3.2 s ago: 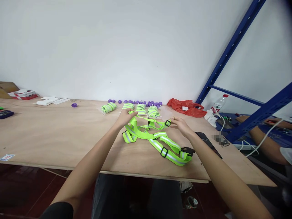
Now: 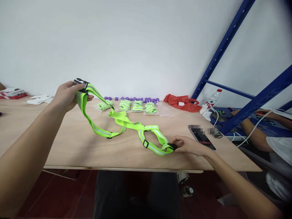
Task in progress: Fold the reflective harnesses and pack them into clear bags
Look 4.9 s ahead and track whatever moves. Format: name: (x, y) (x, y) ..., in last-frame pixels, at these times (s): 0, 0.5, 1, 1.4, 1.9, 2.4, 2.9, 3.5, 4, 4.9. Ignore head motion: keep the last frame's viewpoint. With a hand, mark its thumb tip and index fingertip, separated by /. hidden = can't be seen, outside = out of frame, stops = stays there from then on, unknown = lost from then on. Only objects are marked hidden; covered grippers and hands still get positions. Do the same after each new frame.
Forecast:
neon green reflective harness: (130, 125) (124, 119) (133, 124) (134, 104) (134, 136) (131, 137) (130, 135) (131, 134) (135, 135) (135, 133)
left hand: (84, 86)/(82, 85) (47, 69)/(43, 71) (56, 89)/(53, 91) (55, 59)/(50, 60) (71, 125)/(63, 125) (166, 144)/(164, 140) (164, 140)/(170, 136) (153, 139)/(158, 131) (147, 135)/(148, 124) (186, 164)/(186, 150)
right hand: (175, 150)/(169, 145) (192, 123)/(190, 122) (205, 119)/(207, 117) (207, 95)/(210, 95) (200, 144)/(200, 141) (198, 156)/(195, 153) (192, 155)/(194, 153) (207, 146)/(208, 141) (210, 144)/(212, 141) (204, 137)/(206, 138)

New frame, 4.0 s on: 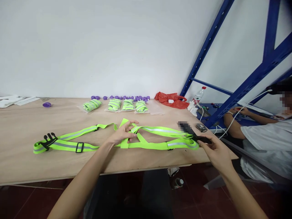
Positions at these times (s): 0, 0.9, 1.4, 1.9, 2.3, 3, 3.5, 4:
neon green reflective harness: (125, 136) (126, 134) (128, 135) (129, 140) (129, 144) (130, 138) (131, 137) (134, 138)
left hand: (138, 136)/(139, 124) (176, 160)/(176, 147) (157, 168)/(161, 165) (143, 168)/(144, 150) (153, 176)/(149, 153) (145, 177)/(137, 154) (133, 158)/(132, 145) (157, 173)/(155, 153)
right hand: (197, 139)/(199, 136) (192, 133)/(194, 134) (161, 149)/(163, 148) (169, 151)/(170, 150) (145, 123)/(147, 125) (125, 108)/(124, 106) (134, 118)/(133, 114) (135, 125)/(135, 124)

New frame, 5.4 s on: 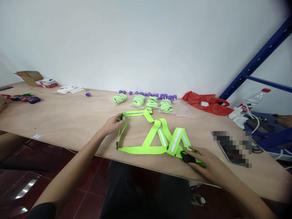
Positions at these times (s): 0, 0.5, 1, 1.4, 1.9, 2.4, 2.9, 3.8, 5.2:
neon green reflective harness: (157, 137) (158, 134) (164, 137) (164, 136) (162, 140) (162, 139) (162, 139) (164, 139) (165, 138)
left hand: (125, 120)/(126, 117) (102, 113)/(99, 106) (153, 150)/(158, 138) (151, 153)/(151, 143) (149, 150)/(148, 148) (177, 161)/(177, 149) (177, 158)/(175, 144) (176, 158)/(176, 155) (173, 155)/(174, 152)
right hand: (189, 161)/(184, 150) (191, 161)/(187, 149) (208, 169)/(188, 150) (197, 165)/(185, 151) (200, 164)/(192, 154) (194, 139)/(196, 140) (205, 171)/(192, 155) (279, 146)/(257, 136) (263, 142)/(258, 134)

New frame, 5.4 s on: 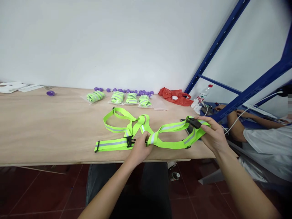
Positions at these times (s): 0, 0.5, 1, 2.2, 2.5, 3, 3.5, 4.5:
left hand: (152, 143)/(151, 141) (153, 137)/(152, 133) (151, 141)/(155, 137) (143, 144)/(146, 136) (147, 149)/(146, 139) (146, 149)/(144, 144) (142, 140)/(144, 142) (143, 131)/(143, 132)
right hand: (200, 124)/(199, 120) (194, 129)/(194, 124) (203, 128)/(203, 125) (214, 124)/(213, 122) (193, 132)/(191, 128) (182, 141)/(179, 133) (165, 136)/(157, 134) (149, 155)/(150, 156)

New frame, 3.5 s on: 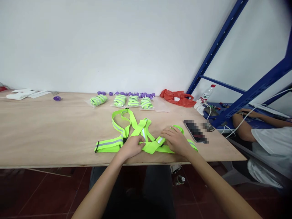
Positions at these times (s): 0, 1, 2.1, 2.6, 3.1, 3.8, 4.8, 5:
neon green reflective harness: (142, 134) (141, 136) (141, 138) (138, 133) (137, 133) (134, 132) (137, 132) (138, 132)
left hand: (144, 143)/(145, 144) (144, 133)/(145, 134) (146, 144)/(146, 147) (146, 142)/(146, 145) (151, 144)/(148, 138) (150, 146)/(155, 141) (146, 143)/(149, 148) (147, 140)/(145, 150)
right hand: (166, 137)/(158, 136) (151, 158)/(152, 158) (168, 150)/(167, 147) (165, 127)/(163, 124) (163, 132)/(166, 134) (156, 144)/(148, 143) (163, 121)/(164, 119) (188, 111)/(189, 112)

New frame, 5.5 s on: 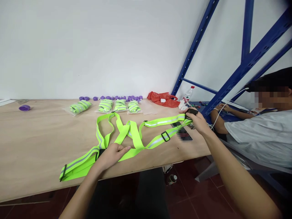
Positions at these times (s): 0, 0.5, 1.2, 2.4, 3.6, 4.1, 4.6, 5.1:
neon green reflective harness: (127, 139) (119, 141) (121, 143) stops
left hand: (132, 147)/(117, 153) (118, 144)/(113, 152) (120, 149)/(116, 154) (145, 144)/(144, 145) (158, 163)/(161, 152) (154, 155)/(159, 152) stops
right hand: (185, 113)/(184, 112) (180, 123)/(182, 128) (195, 125)/(197, 130) (175, 129)/(178, 136) (168, 135)/(165, 132) (175, 145)/(173, 146) (169, 137)/(166, 136) (180, 138)/(176, 137)

